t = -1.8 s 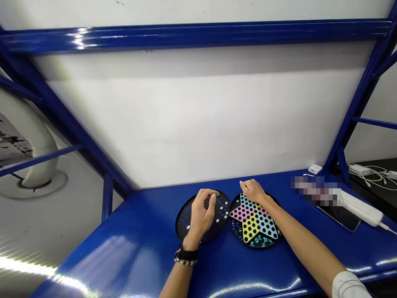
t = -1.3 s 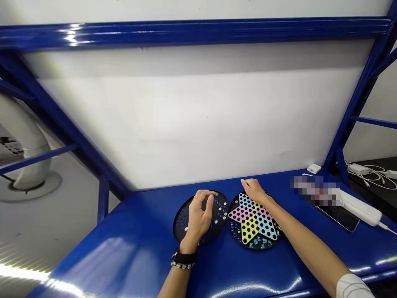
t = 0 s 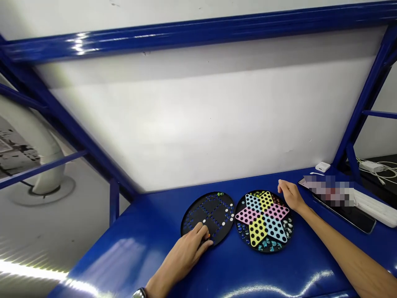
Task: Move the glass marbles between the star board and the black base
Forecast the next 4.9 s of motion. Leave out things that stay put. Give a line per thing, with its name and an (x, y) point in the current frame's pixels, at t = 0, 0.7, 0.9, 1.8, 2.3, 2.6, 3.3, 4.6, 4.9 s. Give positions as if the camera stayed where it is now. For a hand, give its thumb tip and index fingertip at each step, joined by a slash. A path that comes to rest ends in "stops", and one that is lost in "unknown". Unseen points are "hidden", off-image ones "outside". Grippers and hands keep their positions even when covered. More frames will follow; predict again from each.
small bunch of green glass marbles: (220, 195) (220, 195) (220, 195) (225, 198) (231, 199) (235, 200) (242, 203) stops
left hand: (212, 238)/(209, 242) (241, 204)/(241, 205) (244, 202)/(245, 198) (228, 200)/(230, 199) (237, 199)/(237, 198) (238, 201)/(240, 201) (202, 224)/(203, 224) (237, 209)/(241, 210) (234, 211)/(240, 210)
right hand: (280, 180)/(282, 193) (275, 182)/(280, 196) (274, 184)/(279, 197) (272, 186)/(279, 198) (271, 186)/(280, 198) (272, 186)/(280, 199) (247, 199)/(247, 204) (261, 191)/(265, 199) (260, 192)/(265, 199)

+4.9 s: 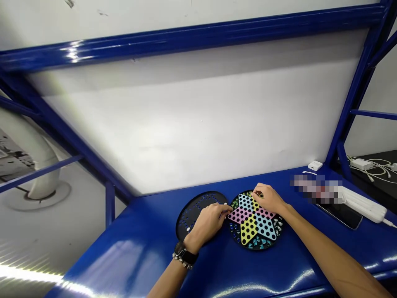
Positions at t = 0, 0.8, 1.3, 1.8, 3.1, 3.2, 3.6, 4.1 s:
round black base with printed game face: (202, 219) (196, 222) (257, 230) (254, 217) stops
left hand: (226, 212)/(233, 211) (194, 244)/(187, 252) (227, 194)/(225, 205) (235, 191)/(235, 197) (236, 199)/(236, 199) stops
right hand: (253, 192)/(257, 199) (255, 189)/(259, 196) (265, 175)/(263, 184) (261, 192)/(262, 191) stops

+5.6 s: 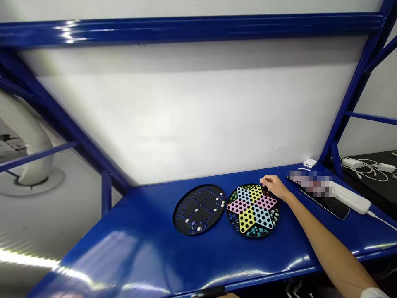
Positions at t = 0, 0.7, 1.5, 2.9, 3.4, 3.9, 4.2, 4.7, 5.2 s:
handful of red glass marbles: (265, 191) (265, 191) (265, 191) (270, 194) (277, 169) (273, 186) (271, 194) (276, 180) hidden
right hand: (260, 178)/(263, 186) (263, 186)/(262, 188) (268, 196)/(265, 195) (271, 198)/(271, 200) (278, 164)/(275, 169) (265, 191)/(270, 194) (273, 198)/(269, 198) (272, 169)/(273, 178) (265, 194)/(266, 193)

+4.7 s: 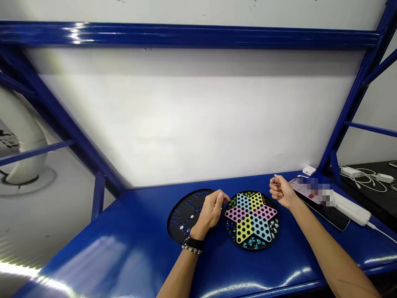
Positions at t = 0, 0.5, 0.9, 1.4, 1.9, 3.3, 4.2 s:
right hand: (271, 176)/(272, 184) (264, 201)/(265, 200) unknown

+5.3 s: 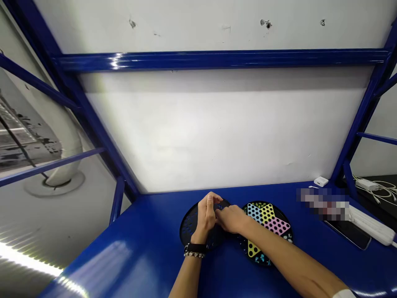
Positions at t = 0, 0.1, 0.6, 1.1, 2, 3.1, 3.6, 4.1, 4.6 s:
handful of yellow glass marbles: (259, 204) (259, 204) (259, 204) (259, 204) hidden hidden hidden (280, 196) (284, 198)
left hand: (211, 195)/(222, 203) (206, 195)/(218, 202) (217, 196)/(225, 204) (228, 198)/(234, 208) (250, 231)/(250, 238) (240, 224)/(247, 240) (239, 223)/(246, 239) (249, 216)/(248, 225) (261, 203)/(263, 202)
right hand: (216, 221)/(219, 218) (212, 226)/(213, 221) (230, 223)/(229, 214) (265, 205)/(261, 203) (253, 203)/(255, 204) (249, 202)/(255, 209) (249, 202)/(253, 210) (276, 180)/(275, 190) (279, 184)/(277, 190)

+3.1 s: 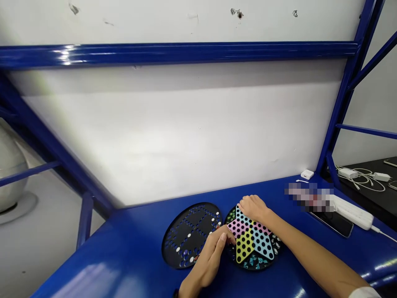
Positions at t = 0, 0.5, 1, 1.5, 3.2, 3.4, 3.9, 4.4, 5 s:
handful of yellow glass marbles: hidden hidden (268, 194) (273, 195) hidden (260, 203) (237, 220) (210, 239) (210, 239)
left hand: (226, 231)/(235, 246) (225, 229)/(234, 246) (236, 220)/(237, 229) (250, 203)/(252, 202) (263, 196)/(268, 194) (258, 198)/(261, 195) (180, 201)/(187, 205) (211, 210)/(215, 214) (227, 221)/(232, 218)
right hand: (239, 203)/(245, 210) (238, 204)/(243, 211) (264, 178)/(264, 188) (268, 181)/(266, 188) unknown

